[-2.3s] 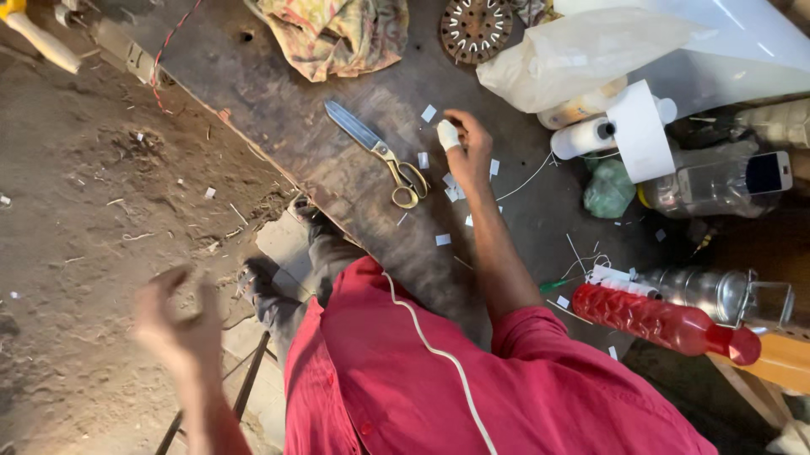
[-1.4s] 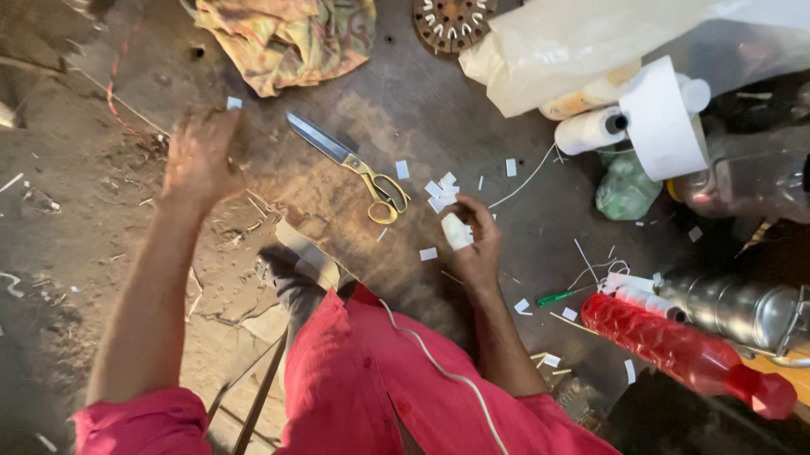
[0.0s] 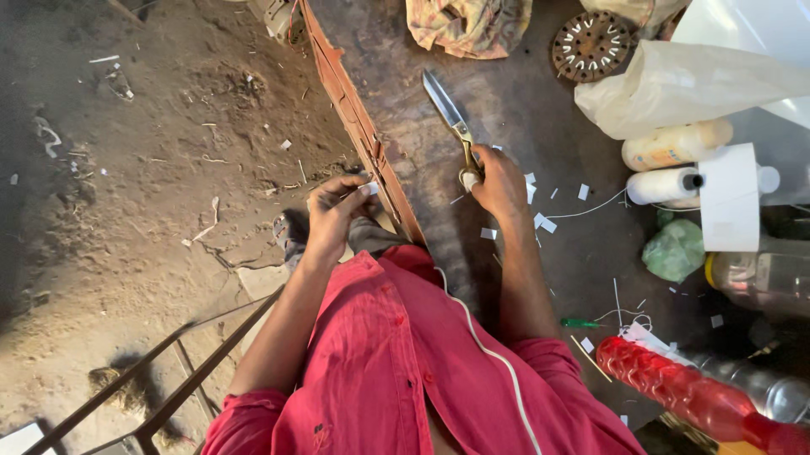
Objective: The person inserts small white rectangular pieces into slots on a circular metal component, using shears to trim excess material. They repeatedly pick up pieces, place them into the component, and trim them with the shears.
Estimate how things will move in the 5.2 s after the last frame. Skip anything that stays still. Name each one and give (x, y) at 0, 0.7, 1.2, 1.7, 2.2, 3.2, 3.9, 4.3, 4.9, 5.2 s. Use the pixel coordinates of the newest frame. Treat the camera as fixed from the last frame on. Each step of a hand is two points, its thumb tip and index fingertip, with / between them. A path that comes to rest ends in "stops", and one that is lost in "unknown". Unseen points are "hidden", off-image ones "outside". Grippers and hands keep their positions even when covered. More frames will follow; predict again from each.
brass-handled shears: (459, 130) (470, 138) (437, 156) (394, 179) (340, 208) (351, 235) (345, 225) (339, 214) (426, 174) (462, 175)
small white rectangular piece: (370, 188) (370, 161) (295, 156) (267, 163) (239, 199) hidden (294, 202) hidden hidden hidden
left hand: (364, 190)/(367, 184) (363, 161)/(367, 155) (288, 157)/(289, 153) (263, 165)/(261, 161) (235, 204)/(234, 196) (301, 227)/(297, 222) (294, 208)/(291, 205) (318, 190)/(335, 195) (404, 143)/(416, 153) (446, 139)/(455, 149)
right hand: (469, 177)/(473, 148) (492, 171)/(490, 161) unknown

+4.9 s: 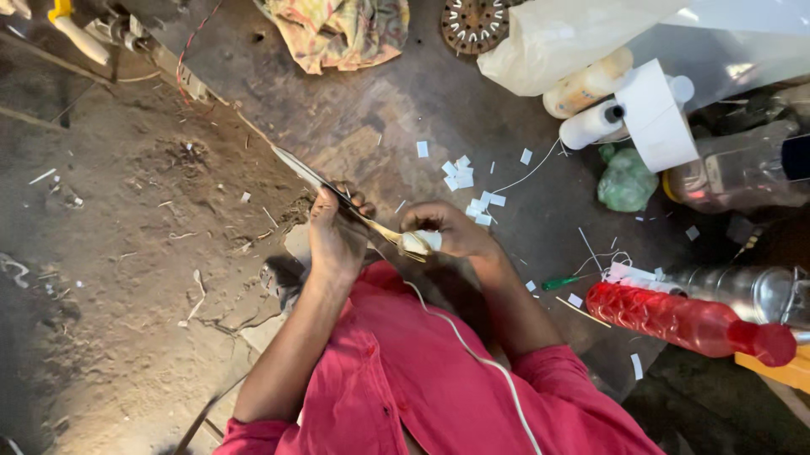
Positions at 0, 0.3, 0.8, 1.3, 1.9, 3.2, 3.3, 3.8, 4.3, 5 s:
brass-handled shears: (352, 210) (391, 191) (392, 173) (448, 194) (436, 176) stops
round slotted metal stator: (476, 20) (476, 20) (476, 20) (464, 8) (395, 238) (384, 198) (385, 199) (384, 196) (385, 195) (385, 201)
small white rectangular piece: hidden hidden hidden hidden hidden (415, 169) (410, 177) (394, 182) stops
left hand: (323, 185)/(338, 190) (367, 163)/(380, 169) (387, 159)/(397, 166) (444, 197)/(434, 189) (401, 266)/(397, 228) (376, 184)/(380, 165) (374, 185)/(377, 165) (382, 184)/(386, 162) (386, 185)/(390, 165) (384, 184)/(393, 167)
right hand: (404, 251)/(405, 240) (425, 242)/(434, 227) (465, 158)/(475, 152) outside (398, 171)/(387, 191) (418, 187)/(419, 170) (411, 194)/(413, 177) (398, 193)/(399, 186) (406, 181)/(407, 177) (404, 189)/(405, 182)

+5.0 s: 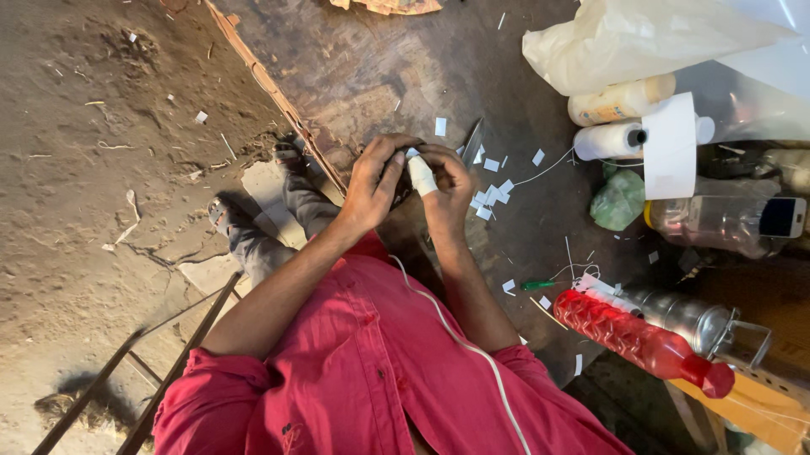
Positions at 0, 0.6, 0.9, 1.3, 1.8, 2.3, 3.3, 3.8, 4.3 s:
small white rectangular piece: (411, 153) (403, 171) (405, 176) (407, 182) (410, 190) hidden hidden (363, 178) (385, 175)
left hand: (398, 158)/(411, 141) (400, 167)/(402, 164) (390, 167)/(395, 161) (389, 174)/(398, 162) (383, 170)/(407, 153) (396, 197)/(415, 181) (399, 207)/(398, 197) (358, 177)/(351, 170) (383, 190)/(380, 168)
right hand: (414, 165)/(417, 158) (444, 171)/(424, 161) (448, 160)/(435, 154) (426, 207)/(427, 192) (398, 246)/(401, 233) (397, 250)/(393, 232) (431, 211)/(443, 172) (398, 224)/(420, 167) (390, 226)/(412, 163)

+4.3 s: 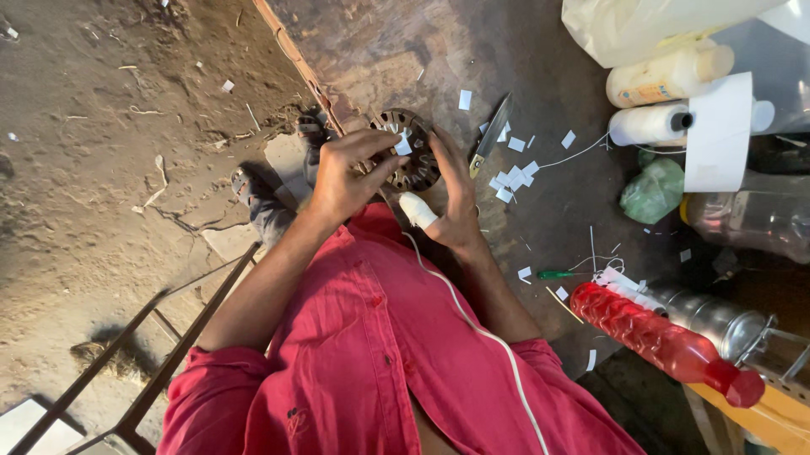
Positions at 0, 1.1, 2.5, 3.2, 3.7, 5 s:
round slotted metal stator: (405, 150) (438, 110) (423, 114) (417, 144) (414, 158) (421, 175)
small white rectangular piece: (402, 144) (415, 141) (418, 157) hidden hidden hidden
left hand: (399, 161)/(398, 137) (407, 160)/(412, 147) (413, 181)/(432, 142) (412, 183)/(437, 147) (413, 177)/(432, 145) (421, 180)/(455, 136)
right hand: (404, 199)/(432, 134) (402, 214)/(428, 151) (409, 233)/(425, 181) (420, 233)/(426, 203) (420, 224)/(429, 210) (419, 220)/(441, 207)

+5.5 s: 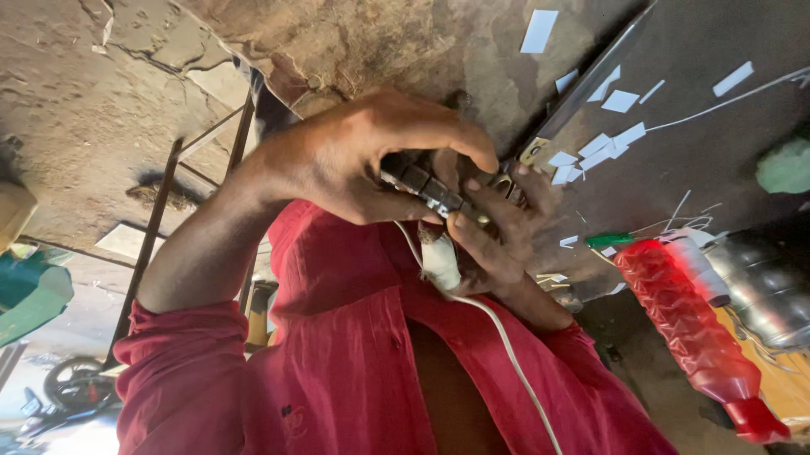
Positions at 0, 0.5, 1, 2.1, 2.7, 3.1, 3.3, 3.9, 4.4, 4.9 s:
brass-handled shears: (538, 149) (538, 149) (538, 149) (538, 149) (523, 120) (510, 93) (496, 91) (479, 92) (484, 104) (521, 120)
round slotted metal stator: (430, 190) (415, 297) (442, 330) (430, 351) (407, 345) stops
left hand: (436, 215)/(488, 167) (428, 181)/(424, 179) (431, 164)/(430, 149) (391, 157)/(383, 168) (373, 154)/(370, 150) (366, 156)/(359, 153) (367, 161)/(360, 157) (364, 158)/(358, 152) (363, 151)/(357, 147) (346, 162)/(347, 151)
right hand: (431, 263)/(452, 218) (428, 218)/(454, 174) (425, 200)/(455, 152) (416, 204)/(449, 156) (490, 173)/(532, 136) (472, 147)/(511, 130) (490, 154)/(496, 122) (506, 154)/(481, 128) (487, 149)/(467, 141) (510, 170)/(490, 163)

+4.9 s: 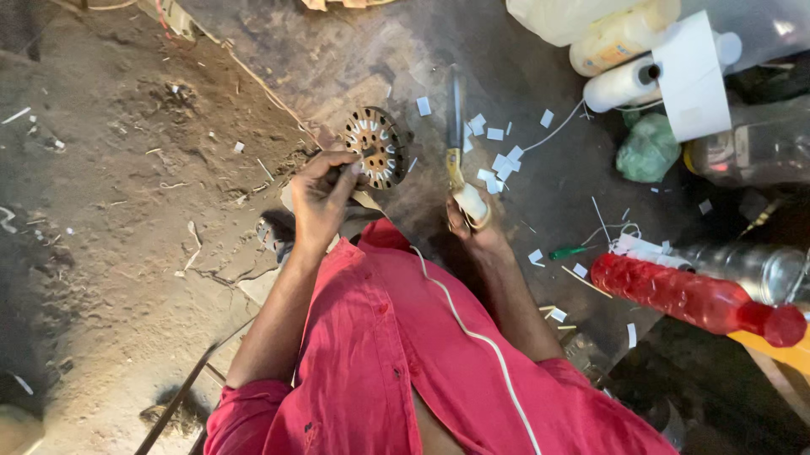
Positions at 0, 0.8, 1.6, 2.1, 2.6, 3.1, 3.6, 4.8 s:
brass-handled shears: (454, 158) (419, 230) (417, 237) (415, 235) (415, 238) (416, 240) (416, 244) (394, 215)
left hand: (357, 166)/(357, 159) (382, 210)/(379, 198) (382, 223)/(383, 212) (383, 224)/(386, 214) (380, 218)/(377, 205) (386, 228)/(381, 213) (378, 226)/(384, 216) (386, 170)/(397, 175)
right hand: (461, 193)/(451, 200) (409, 286)/(442, 252) (405, 277)/(441, 264) (405, 272)/(441, 263) (403, 284)/(437, 261) (399, 281)/(432, 264) (399, 276)/(436, 266) (402, 281)/(422, 249)

